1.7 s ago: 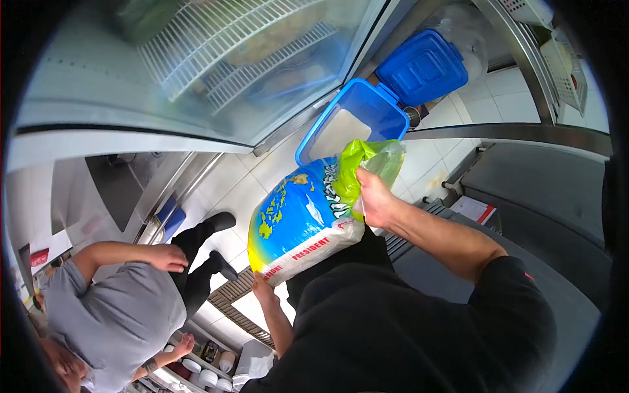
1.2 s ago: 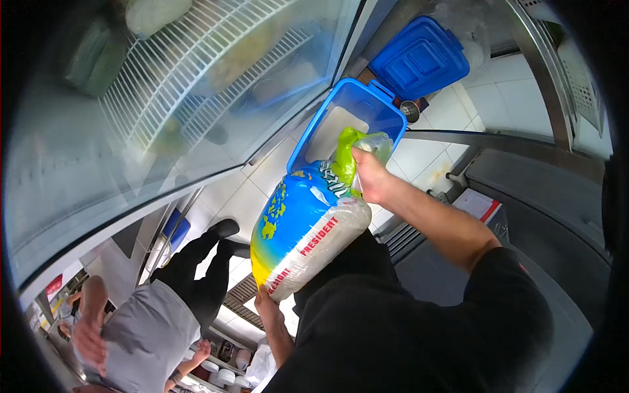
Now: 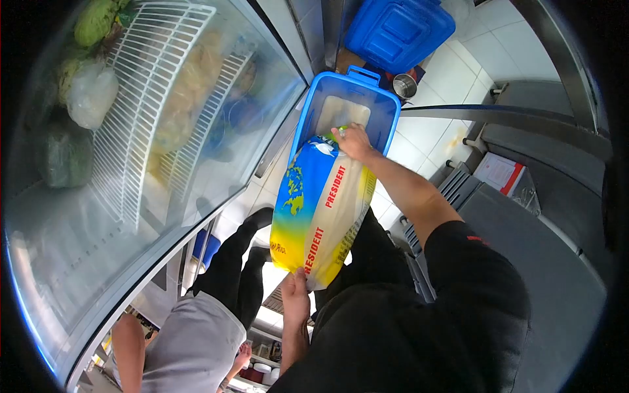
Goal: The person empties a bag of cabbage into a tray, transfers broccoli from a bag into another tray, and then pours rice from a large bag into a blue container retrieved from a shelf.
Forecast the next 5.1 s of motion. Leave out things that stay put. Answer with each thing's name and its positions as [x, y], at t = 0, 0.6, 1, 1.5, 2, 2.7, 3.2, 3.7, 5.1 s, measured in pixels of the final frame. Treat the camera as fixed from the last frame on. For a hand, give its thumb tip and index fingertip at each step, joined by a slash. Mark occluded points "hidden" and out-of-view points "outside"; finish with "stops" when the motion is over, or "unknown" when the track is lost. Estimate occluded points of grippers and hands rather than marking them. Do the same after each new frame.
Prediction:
yellow and blue plastic rice bag: [322, 204] [324, 202] [330, 199] [332, 206] [359, 232] [323, 254] [349, 196] [338, 223] [316, 238]
left hand: [299, 270]/[311, 270] [318, 258]/[325, 263] [332, 256]/[336, 262] [333, 277]/[341, 281] [351, 259]/[349, 268] [357, 239]/[350, 240] [291, 172]/[279, 177] [268, 238]/[283, 232] [200, 289]/[221, 271]
right hand: [333, 130]/[345, 140] [337, 138]/[348, 148] [342, 134]/[350, 147] [347, 135]/[351, 131] [375, 253]/[375, 221] [347, 252]/[355, 233] [383, 253]/[375, 236] [389, 163]/[379, 154] [444, 20]/[404, 63]

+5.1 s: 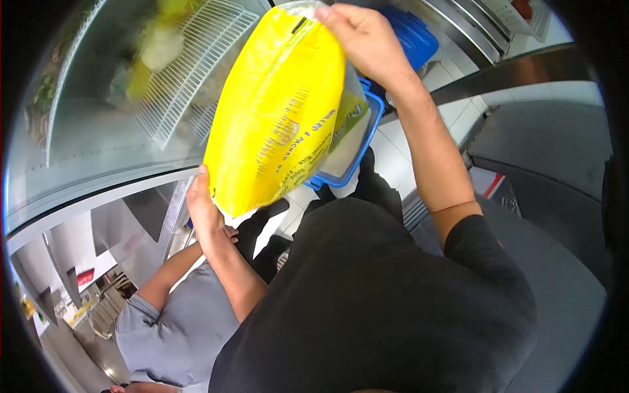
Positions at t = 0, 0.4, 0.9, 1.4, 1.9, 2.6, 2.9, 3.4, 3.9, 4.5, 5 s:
yellow and blue plastic rice bag: [287, 113] [276, 128] [329, 135] [403, 135] [363, 134] [346, 142] [343, 144] [348, 136] [333, 141] [328, 158] [305, 156]
blue plastic container lid: [413, 39] [413, 39] [413, 39] [413, 39] [413, 39] [413, 39] [413, 39] [409, 48] [397, 57] [479, 138] [434, 151]
small steel cup: [396, 96] [396, 96] [396, 96] [396, 96] [396, 97] [399, 153] [352, 131] [350, 115] stops
left hand: [205, 165]/[222, 163] [199, 165]/[214, 163] [274, 172]/[249, 110] [364, 106]/[365, 73] [347, 96]/[334, 72] [323, 118]/[330, 98] [311, 126]/[313, 111] [315, 102]/[308, 96] [280, 116]/[273, 111] [245, 181]/[243, 166] [238, 181]/[243, 171]
right hand: [315, 16]/[319, 33] [318, 43]/[318, 56] [325, 62]/[306, 71] [411, 107]/[401, 107] [410, 107]/[409, 110] [417, 159]/[414, 165] [385, 140]/[383, 148] [442, 59]/[447, 60] [427, 56]/[429, 54] [498, 148]/[499, 149] [473, 160]/[475, 158]

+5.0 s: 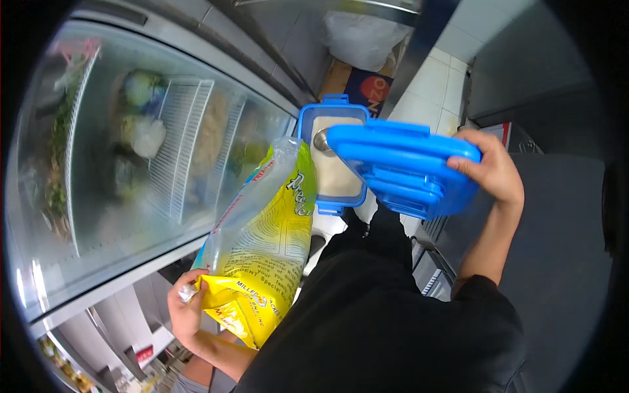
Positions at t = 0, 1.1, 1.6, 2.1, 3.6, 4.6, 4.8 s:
yellow and blue plastic rice bag: [260, 239] [240, 234] [244, 240] [261, 253] [288, 292] [318, 365] [314, 373]
blue plastic container lid: [403, 167] [332, 145] [323, 143] [331, 145] [288, 176] hidden hidden
left hand: [204, 286]/[205, 277] [202, 295]/[196, 290] [210, 304]/[205, 299] [217, 314]/[210, 311] [247, 313]/[244, 307] [325, 384]/[329, 381] [326, 392]/[329, 388]
right hand: [450, 161]/[455, 153] [347, 96]/[356, 92] [317, 137]/[316, 123] [322, 90]/[333, 85] [284, 221]/[286, 216] [296, 351]/[292, 348] [294, 360]/[290, 356]

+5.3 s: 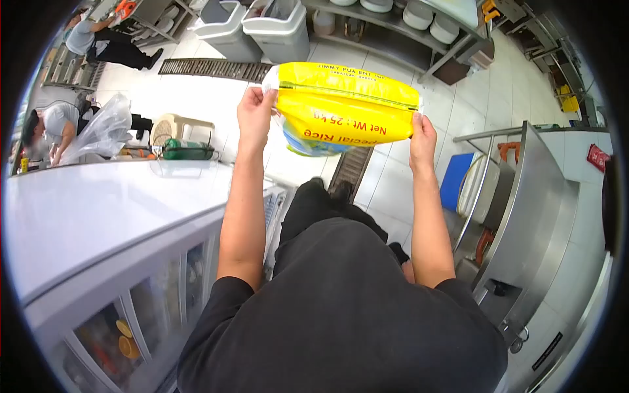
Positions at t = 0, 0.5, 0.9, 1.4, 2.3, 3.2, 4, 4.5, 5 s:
yellow and blue plastic rice bag: [339, 110] [334, 38] [312, 9] outside outside outside outside outside outside
left hand: [276, 92]/[273, 94] [323, 17]/[329, 25] outside [248, 30]/[249, 38] outside outside unknown
right hand: [416, 113]/[406, 117] [358, 21]/[361, 6] outside outside unknown

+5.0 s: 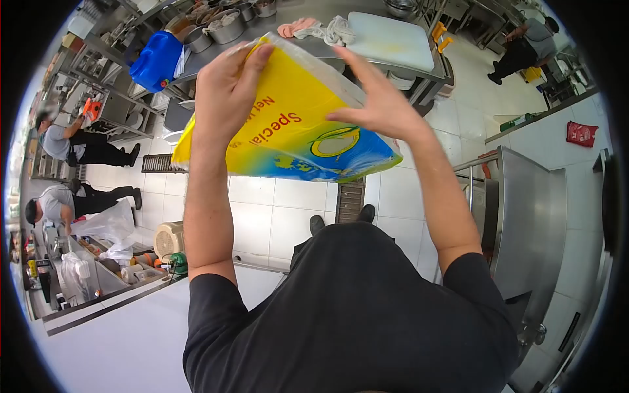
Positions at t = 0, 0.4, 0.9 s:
yellow and blue plastic rice bag: [295, 128] [251, 124] [285, 103]
left hand: [265, 48]/[259, 49] [186, 22]/[178, 14] [206, 138]/[209, 106]
right hand: [336, 102]/[347, 55] [308, 71]/[313, 61] [389, 9]/[375, 12]

